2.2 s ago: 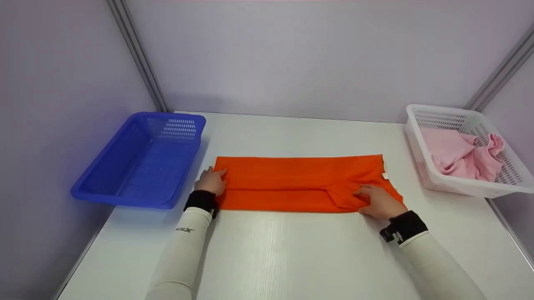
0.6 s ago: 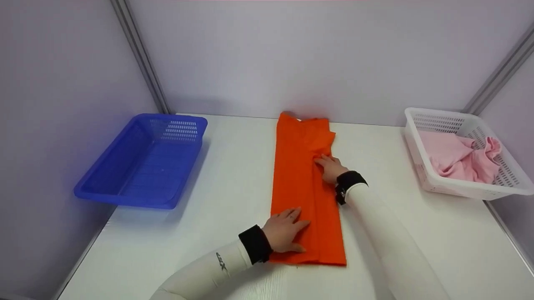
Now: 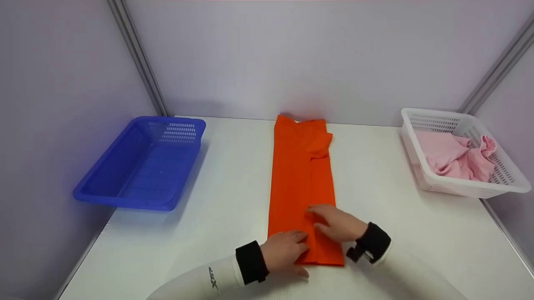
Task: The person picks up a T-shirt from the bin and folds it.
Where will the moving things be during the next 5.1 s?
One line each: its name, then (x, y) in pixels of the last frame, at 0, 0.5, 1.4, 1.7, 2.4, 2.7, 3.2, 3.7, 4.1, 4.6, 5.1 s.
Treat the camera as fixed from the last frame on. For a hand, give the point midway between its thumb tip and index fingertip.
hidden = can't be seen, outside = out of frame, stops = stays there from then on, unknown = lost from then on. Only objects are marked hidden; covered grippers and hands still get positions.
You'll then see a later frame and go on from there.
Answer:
left hand: (307, 262) (307, 253) (303, 245) (295, 257) (287, 194) (285, 179) (282, 178) (271, 194) (269, 193) (268, 207) (268, 217)
right hand: (310, 216) (312, 248) (313, 241) (317, 256) (327, 197) (321, 183) (319, 183) (334, 206) (331, 203) (333, 218) (337, 226)

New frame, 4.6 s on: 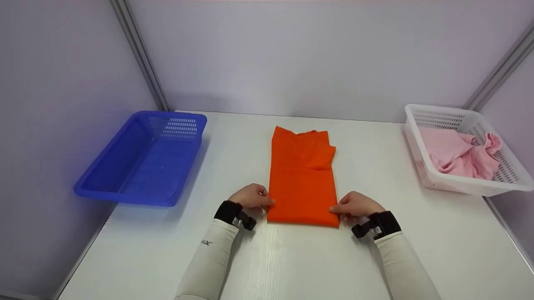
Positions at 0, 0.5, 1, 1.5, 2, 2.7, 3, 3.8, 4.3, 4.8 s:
orange T-shirt: (303, 178) (302, 178) (302, 177) (303, 178) (302, 177) (302, 176) (302, 173) (308, 188) stops
left hand: (269, 204) (269, 213) (293, 204) (278, 195) (280, 192) (298, 222) (298, 211) (278, 208) (288, 163) (285, 171)
right hand: (334, 215) (338, 223) (309, 203) (318, 201) (316, 195) (309, 205) (305, 211) (340, 215) (333, 169) (328, 167)

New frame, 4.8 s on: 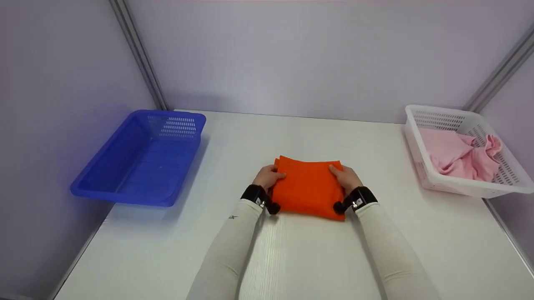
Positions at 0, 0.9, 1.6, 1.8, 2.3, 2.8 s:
left hand: (284, 172) (275, 173) (294, 180) (291, 180) (301, 213) (297, 210)
right hand: (328, 168) (335, 172) (309, 181) (310, 182) (305, 214) (307, 209)

